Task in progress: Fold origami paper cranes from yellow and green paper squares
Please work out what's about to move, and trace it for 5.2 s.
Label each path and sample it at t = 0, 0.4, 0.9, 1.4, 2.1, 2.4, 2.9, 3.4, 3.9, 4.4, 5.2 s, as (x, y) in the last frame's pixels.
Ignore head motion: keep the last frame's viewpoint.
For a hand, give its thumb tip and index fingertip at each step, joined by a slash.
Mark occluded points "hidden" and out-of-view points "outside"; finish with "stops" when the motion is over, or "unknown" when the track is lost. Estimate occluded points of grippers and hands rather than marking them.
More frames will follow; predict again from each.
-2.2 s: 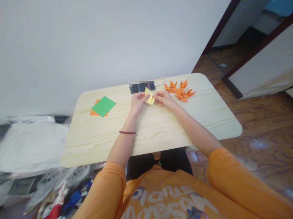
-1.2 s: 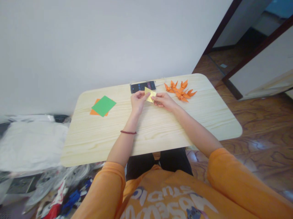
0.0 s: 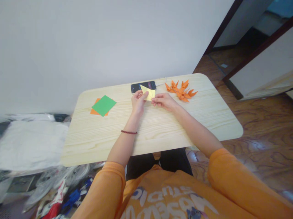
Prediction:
left hand: (149, 91)/(145, 92) (147, 91)/(142, 91) (148, 91)/(143, 91) (146, 90)/(142, 91) (150, 93)/(144, 91) (153, 95)/(147, 92) (153, 96)/(147, 94) (153, 95)/(147, 94) (148, 93)/(142, 93) (143, 91)/(137, 92) (148, 93)/(147, 90)
right hand: (150, 100)/(153, 101) (151, 101)/(153, 101) (150, 99)/(153, 100) (152, 99)/(153, 98) (152, 96)/(155, 98) (153, 95)/(156, 95) (153, 95)/(155, 97) (154, 97)/(157, 97) (152, 99)/(155, 100) (151, 101)/(153, 102) (154, 92)/(156, 94)

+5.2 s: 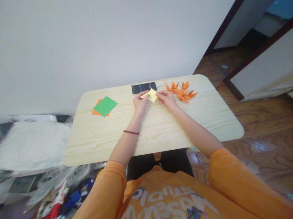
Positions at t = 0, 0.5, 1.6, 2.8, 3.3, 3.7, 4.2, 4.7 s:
left hand: (149, 95)/(148, 91) (151, 95)/(150, 95) (151, 97)/(147, 94) (152, 92)/(152, 96) stops

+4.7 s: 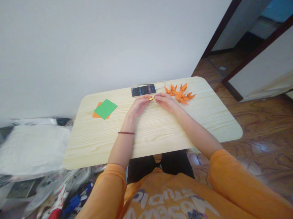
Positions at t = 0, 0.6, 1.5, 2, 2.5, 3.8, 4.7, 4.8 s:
left hand: (150, 100)/(150, 97) (151, 98)/(149, 95) (158, 99)/(155, 95) (154, 96)/(152, 95) (152, 96)/(150, 95) stops
right hand: (155, 98)/(155, 97) (154, 97)/(155, 95) (158, 95)/(161, 94) (157, 93)/(158, 92) (155, 95)/(157, 94) (153, 100)/(157, 98) stops

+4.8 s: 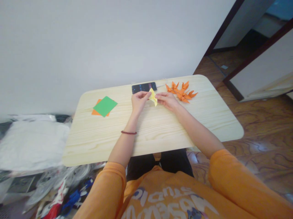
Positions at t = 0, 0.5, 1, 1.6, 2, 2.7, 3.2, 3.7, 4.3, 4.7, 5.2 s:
folded yellow origami paper: (153, 97) (153, 98) (152, 101) stops

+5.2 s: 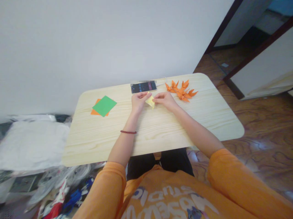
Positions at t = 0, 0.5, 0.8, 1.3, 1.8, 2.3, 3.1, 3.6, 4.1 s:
right hand: (151, 101)/(154, 100) (151, 102)/(153, 100) (151, 102)/(153, 100) (150, 102)/(152, 101) (151, 100)/(153, 101) (151, 98)/(153, 95) (153, 96)/(153, 94) stops

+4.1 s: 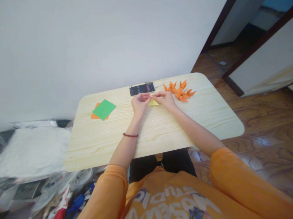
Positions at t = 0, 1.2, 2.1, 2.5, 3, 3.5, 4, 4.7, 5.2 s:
left hand: (152, 97)/(149, 95) (152, 98)/(150, 97) (152, 100)/(150, 98) (150, 102)/(151, 99) (150, 105)/(151, 99) (154, 103)/(152, 95) (154, 100)/(153, 97) (154, 100)/(151, 99) (153, 97)/(151, 98)
right hand: (152, 97)/(152, 97) (154, 96)/(154, 97) (152, 99)/(152, 98) (153, 99)/(152, 98) (155, 97)/(152, 97) (152, 99)/(151, 97) (153, 96)/(154, 89) (154, 94)/(153, 91) (153, 94)/(151, 93)

